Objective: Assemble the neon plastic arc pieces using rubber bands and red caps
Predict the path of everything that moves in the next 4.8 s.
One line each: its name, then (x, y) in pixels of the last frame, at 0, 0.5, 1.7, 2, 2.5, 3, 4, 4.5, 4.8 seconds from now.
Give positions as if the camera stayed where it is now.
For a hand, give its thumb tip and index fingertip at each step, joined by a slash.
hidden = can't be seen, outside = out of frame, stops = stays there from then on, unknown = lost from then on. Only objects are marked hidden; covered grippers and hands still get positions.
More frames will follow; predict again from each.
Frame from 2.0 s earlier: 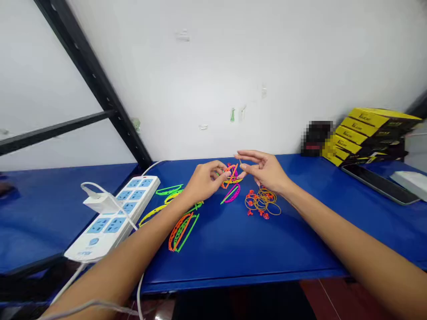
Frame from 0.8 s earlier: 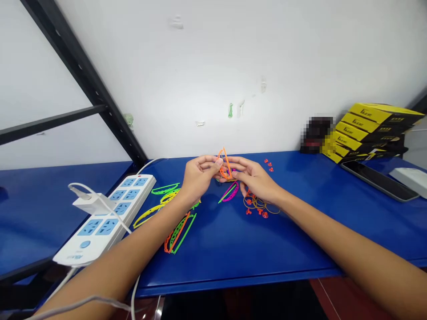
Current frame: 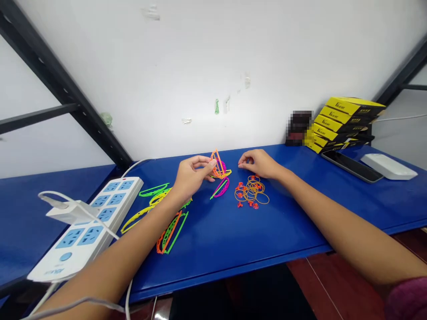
orange plastic arc: (217, 164) (223, 170) (221, 170) (213, 155) (212, 159) (222, 156) (229, 160) stops
magenta plastic arc: (222, 188) (222, 188) (222, 188) (222, 188) (222, 188) (222, 188) (226, 183) (225, 174) (224, 171)
green plastic stick: (218, 189) (218, 189) (218, 189) (218, 189) (218, 189) (218, 189) (223, 183) (220, 176) (217, 174)
small red cap: (240, 165) (226, 158) (223, 159) (209, 141) (210, 145) (222, 142) hidden hidden hidden
left hand: (222, 161)/(214, 164) (229, 170)/(220, 172) (227, 168)/(219, 171) (218, 156)/(211, 159) (218, 157)/(213, 162) (216, 163)/(209, 171) (225, 188)/(212, 189) (224, 173)/(220, 180) (230, 181)/(225, 173)
right hand: (239, 166)/(239, 167) (225, 157)/(226, 157) (224, 158)/(225, 159) (222, 163)/(220, 156) (216, 177)/(221, 179) (223, 165)/(228, 170) (234, 188)/(240, 187) (226, 169)/(227, 169) (224, 168)/(228, 168)

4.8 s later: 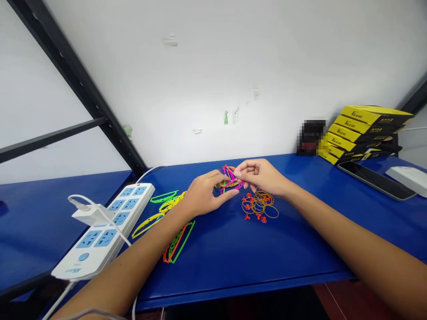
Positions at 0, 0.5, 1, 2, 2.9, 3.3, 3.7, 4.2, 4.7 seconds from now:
magenta plastic arc: (232, 182) (233, 173) (234, 166) (220, 169) (229, 179) (229, 178) stops
green plastic stick: (225, 185) (219, 181) (195, 228) stops
small red cap: hidden hidden hidden (243, 198) (238, 168) stops
left hand: (238, 192)/(234, 183) (232, 181)/(229, 170) (231, 177)/(226, 172) (220, 171)/(219, 167) (231, 180)/(229, 183) (230, 179)/(228, 180) (230, 179)/(230, 180) (229, 180)/(228, 180) (226, 179)/(226, 180)
right hand: (232, 179)/(236, 178) (238, 164)/(240, 167) (241, 161)/(243, 161) (242, 201)/(246, 200) (238, 169)/(237, 166) (237, 173)/(235, 169) (236, 174)/(235, 172) (236, 174)/(237, 170) (233, 169)/(234, 172)

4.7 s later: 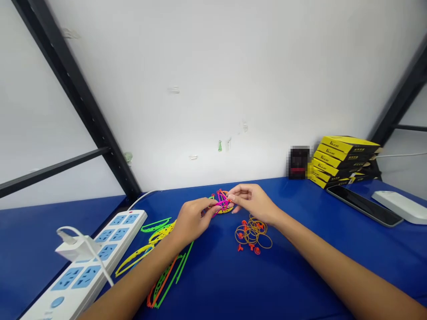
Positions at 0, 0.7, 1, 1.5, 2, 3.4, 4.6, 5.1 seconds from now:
small red cap: (228, 196) hidden hidden hidden hidden hidden hidden (218, 186)
tan rubber band: hidden (254, 219) (253, 217) (244, 204) (242, 209) hidden hidden hidden
left hand: (219, 207)/(220, 208) (218, 206)/(219, 203) (219, 207)/(220, 204) (221, 208)/(221, 205) (221, 208)/(221, 206) (223, 209)/(222, 207) (226, 212)/(227, 209) (222, 198)/(216, 198)
right hand: (226, 197)/(228, 199) (253, 215)/(254, 214) (255, 215)/(254, 218) (242, 197)/(244, 194) (237, 199)/(234, 197) (252, 243)/(254, 244) (230, 213)/(225, 201) (227, 209)/(219, 193)

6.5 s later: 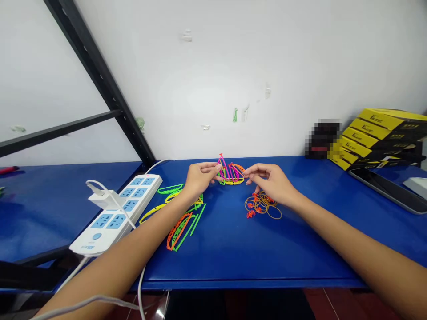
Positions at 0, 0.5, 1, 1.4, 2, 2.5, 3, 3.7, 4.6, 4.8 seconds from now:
yellow plastic arc: hidden hidden (193, 198) (203, 183) (219, 180) (238, 179) (235, 177) (234, 182) (239, 188) (238, 189)
small red cap: (221, 155) (218, 164) stops
tan rubber band: hidden hidden hidden hidden hidden hidden hidden (250, 203) (243, 176) (241, 178)
left hand: (226, 165)/(221, 166) (211, 202)/(202, 197) (208, 201)/(205, 199) (217, 180)/(210, 180) (226, 173)/(221, 169) (243, 177)/(241, 174) (240, 175)/(231, 173) (242, 178)/(232, 178) (246, 185)/(237, 185) (245, 184)/(238, 185)
right hand: (246, 176)/(244, 176) (249, 181)/(243, 183) (250, 180)/(245, 182) (252, 177)/(247, 179) (249, 179)/(248, 183) (239, 179)/(240, 193) (252, 182)/(252, 185) (245, 200)/(253, 202) (241, 174)/(244, 171) (240, 177)/(243, 174)

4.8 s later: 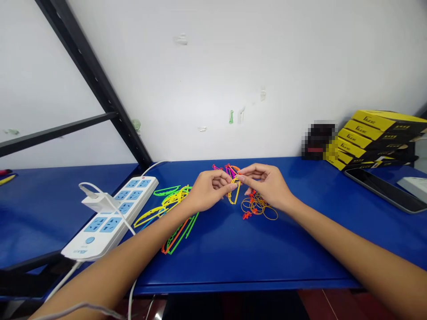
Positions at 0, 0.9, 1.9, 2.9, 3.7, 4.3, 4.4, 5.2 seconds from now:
yellow plastic arc: (234, 190) (234, 189) (230, 182) stops
left hand: (241, 186)/(234, 186) (241, 185)/(233, 186) (232, 177)/(227, 178) (235, 185)/(233, 185) (233, 180)/(237, 170) (234, 183)/(238, 170) (233, 183)/(238, 169) (235, 184)/(238, 173)
right hand: (236, 178)/(239, 175) (239, 173)/(241, 174) (242, 194)/(247, 196) (243, 174)/(240, 169) (238, 180)/(238, 176) (238, 182)/(232, 172) (237, 184)/(231, 171) (237, 186)/(232, 172)

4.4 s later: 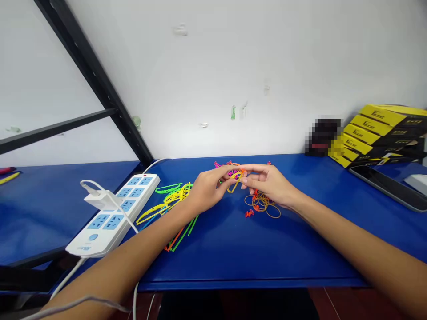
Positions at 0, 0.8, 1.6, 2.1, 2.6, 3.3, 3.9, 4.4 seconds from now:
yellow plastic arc: (234, 181) (235, 180) (235, 180) (231, 170) (230, 170) (241, 169) (243, 177) (243, 177)
green plastic arc: hidden hidden hidden hidden hidden (199, 189) (204, 174) (229, 162)
small red cap: (244, 172) (245, 172) (242, 164) (227, 152) (227, 153) (239, 154) hidden hidden
left hand: (235, 181)/(240, 167) (236, 182)/(240, 171) (240, 176)/(234, 173) (236, 167)/(229, 166) (235, 166)/(227, 165) (211, 182)/(207, 179) (207, 173)/(206, 174) (234, 162)/(227, 156)
right hand: (239, 182)/(233, 169) (239, 184)/(234, 170) (237, 183)/(234, 177) (234, 188)/(230, 177) (235, 180)/(234, 177) (242, 174)/(247, 184) (253, 171)/(253, 177) (252, 202)/(255, 204)

